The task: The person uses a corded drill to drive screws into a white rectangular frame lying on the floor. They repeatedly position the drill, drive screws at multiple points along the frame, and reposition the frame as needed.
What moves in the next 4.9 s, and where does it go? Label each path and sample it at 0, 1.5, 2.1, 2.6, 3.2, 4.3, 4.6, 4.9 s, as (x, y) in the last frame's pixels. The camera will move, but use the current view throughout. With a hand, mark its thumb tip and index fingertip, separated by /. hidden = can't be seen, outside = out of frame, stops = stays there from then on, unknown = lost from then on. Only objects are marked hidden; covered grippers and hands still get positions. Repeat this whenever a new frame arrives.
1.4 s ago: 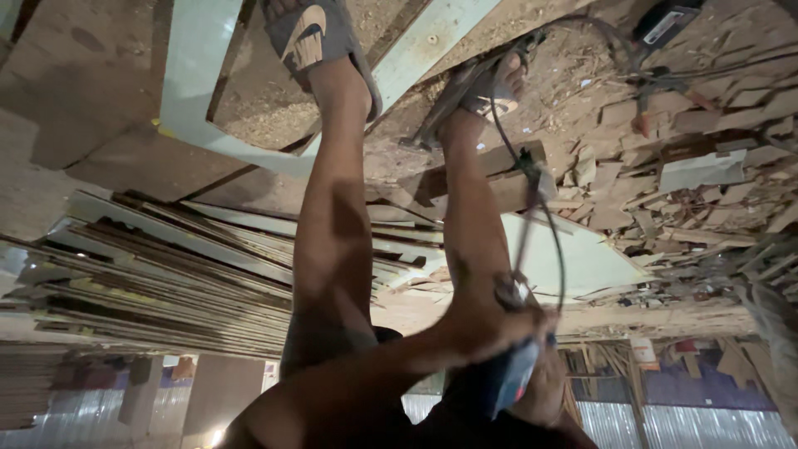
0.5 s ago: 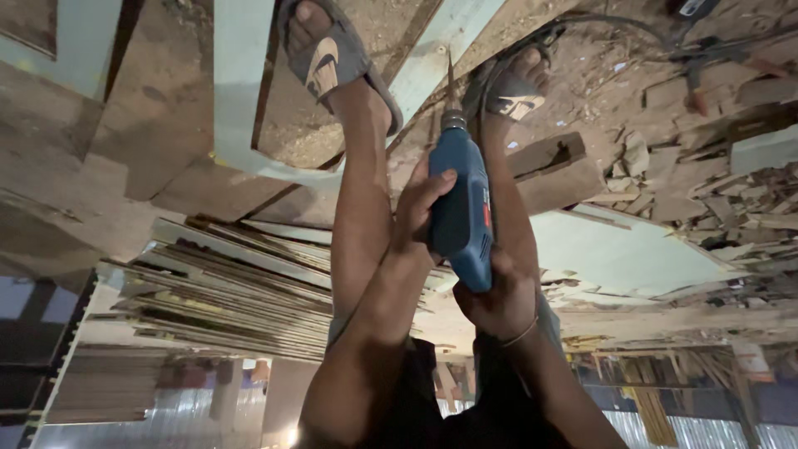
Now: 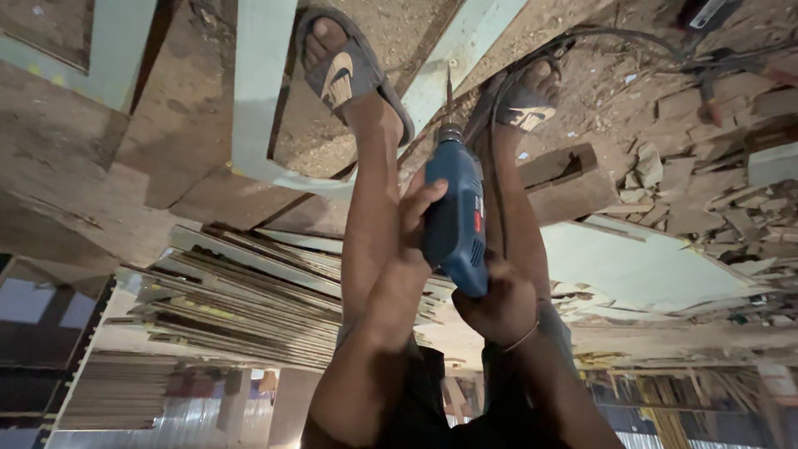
blue corded drill: (454, 210) (471, 181) (478, 193) (474, 176) (468, 181) (478, 181) stops
left hand: (439, 184)/(457, 155) (506, 212)/(490, 190) (498, 212)/(485, 180) (492, 207)/(473, 173) (485, 198)/(464, 169) (492, 200)/(478, 165) (500, 200)/(486, 163) (492, 201)/(476, 162)
right hand: (463, 288)/(463, 264) (452, 266)/(501, 205) (468, 271)/(517, 202) (442, 272)/(508, 207) (460, 258)/(504, 200) (479, 260)/(516, 192) (479, 258)/(521, 192) (477, 260)/(522, 194)

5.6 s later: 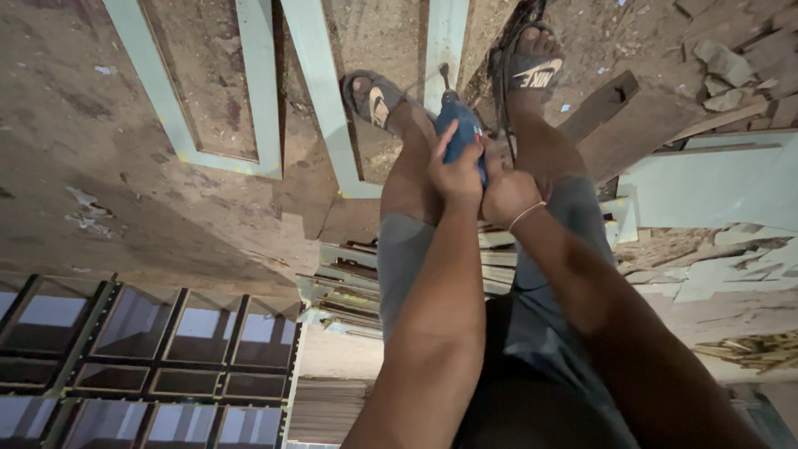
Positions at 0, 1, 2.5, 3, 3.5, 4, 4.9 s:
right hand: (479, 184)/(487, 132) (471, 189)/(487, 135) (471, 189)/(488, 134) (470, 188)/(484, 136) (471, 191)/(484, 135) (472, 188)/(489, 134) (462, 192)/(484, 137)

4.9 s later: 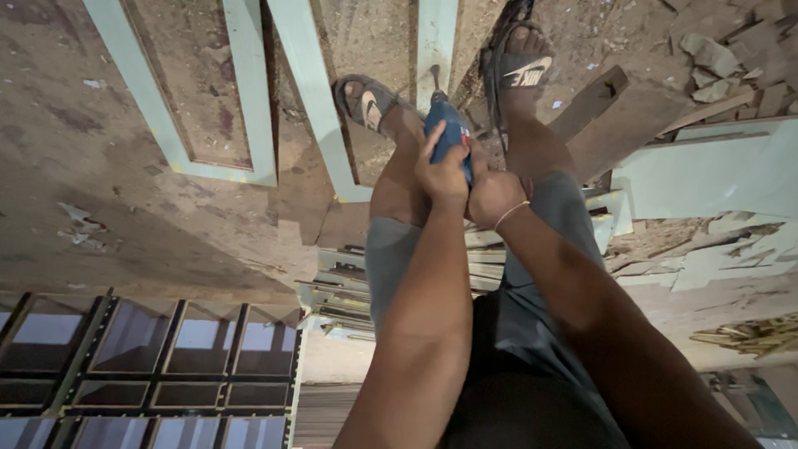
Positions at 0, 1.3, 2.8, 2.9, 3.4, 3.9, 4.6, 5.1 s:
blue corded drill: (446, 135) (443, 137) (450, 140) (449, 141) (442, 138) (432, 135) stops
left hand: (460, 150)/(444, 124) (459, 141)/(444, 126) (438, 86)/(464, 99) (442, 85)/(459, 96) (408, 116)/(437, 110) (452, 147)/(433, 126) (448, 151)/(425, 127) (449, 150)/(426, 126)
right hand: (459, 194)/(478, 138) (446, 201)/(472, 149) (461, 178)/(462, 119) (456, 178)/(443, 123) (462, 185)/(464, 125) (443, 188)/(460, 137) (437, 195)/(452, 136) (435, 198)/(452, 137)

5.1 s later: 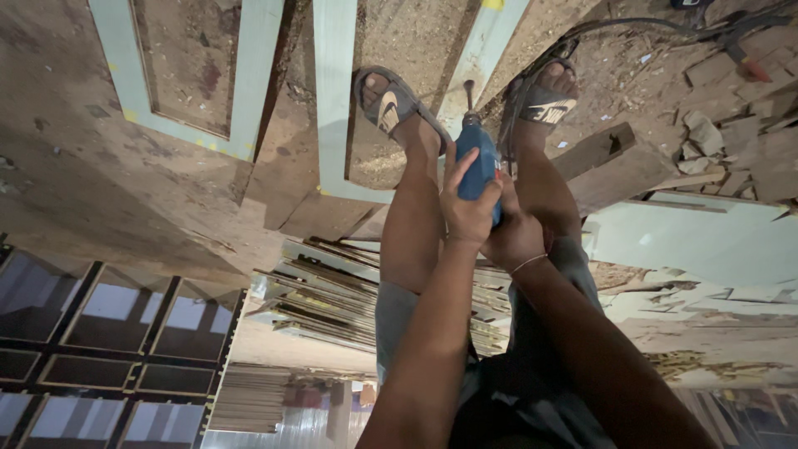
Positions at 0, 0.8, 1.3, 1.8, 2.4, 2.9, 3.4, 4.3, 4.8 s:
blue corded drill: (478, 163) (478, 163) (478, 163) (484, 182) (494, 177) (488, 167) (488, 158) stops
left hand: (496, 184)/(478, 152) (500, 182)/(481, 149) (497, 182)/(480, 150) (510, 177)/(490, 149) (511, 189)/(498, 165) (507, 177)/(489, 159) (505, 175)/(490, 156) (501, 182)/(487, 158) (508, 178)/(494, 154)
right hand: (467, 230)/(505, 172) (467, 229)/(503, 169) (466, 227)/(502, 168) (477, 227)/(515, 164) (490, 240)/(523, 177) (485, 225)/(519, 174) (483, 222)/(520, 167) (499, 224)/(519, 175) (504, 222)/(525, 172)

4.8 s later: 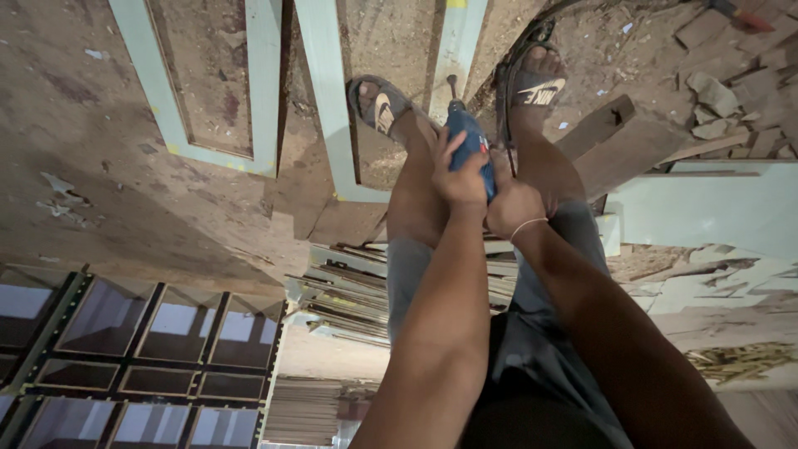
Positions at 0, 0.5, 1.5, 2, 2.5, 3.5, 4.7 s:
blue corded drill: (466, 142) (472, 144) (475, 150) (481, 156) (467, 155) (452, 134) (452, 138)
left hand: (482, 158)/(466, 137) (489, 153)/(472, 133) (452, 132)/(450, 117) (466, 96)/(496, 116) (462, 93)/(480, 117) (472, 144)/(450, 124) (467, 150)/(456, 134)
right hand: (485, 199)/(499, 150) (491, 201)/(508, 146) (482, 195)/(503, 138) (490, 203)/(507, 152) (477, 205)/(491, 145) (464, 199)/(483, 152) (459, 212)/(484, 151)

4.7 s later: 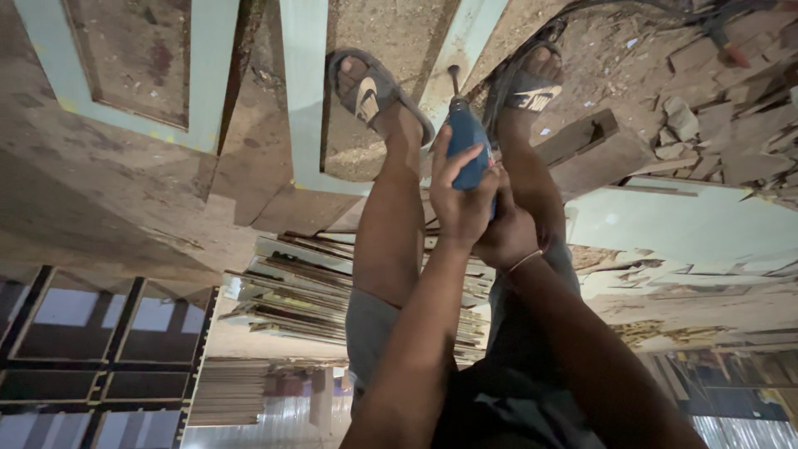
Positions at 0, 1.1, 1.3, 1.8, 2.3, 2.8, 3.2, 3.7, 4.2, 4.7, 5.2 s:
blue corded drill: (469, 150) (500, 190) (533, 195) (555, 191) (497, 176) (476, 175) (474, 165) (463, 158) stops
left hand: (494, 169)/(483, 149) (518, 215)/(502, 187) (475, 149)/(448, 127) (453, 99)/(424, 73) (463, 133)/(480, 126) (451, 149)/(484, 151) (491, 165)/(456, 143) (491, 178)/(458, 149) (482, 173)/(458, 150) stops
right hand: (462, 230)/(499, 166) (496, 261)/(535, 203) (531, 252)/(574, 201) (548, 250)/(567, 218) (495, 229)/(522, 184) (489, 224)/(505, 166) (469, 217)/(491, 170) (466, 228)/(472, 208) (466, 230)/(480, 213) (463, 225)/(488, 203) (462, 233)/(480, 215)

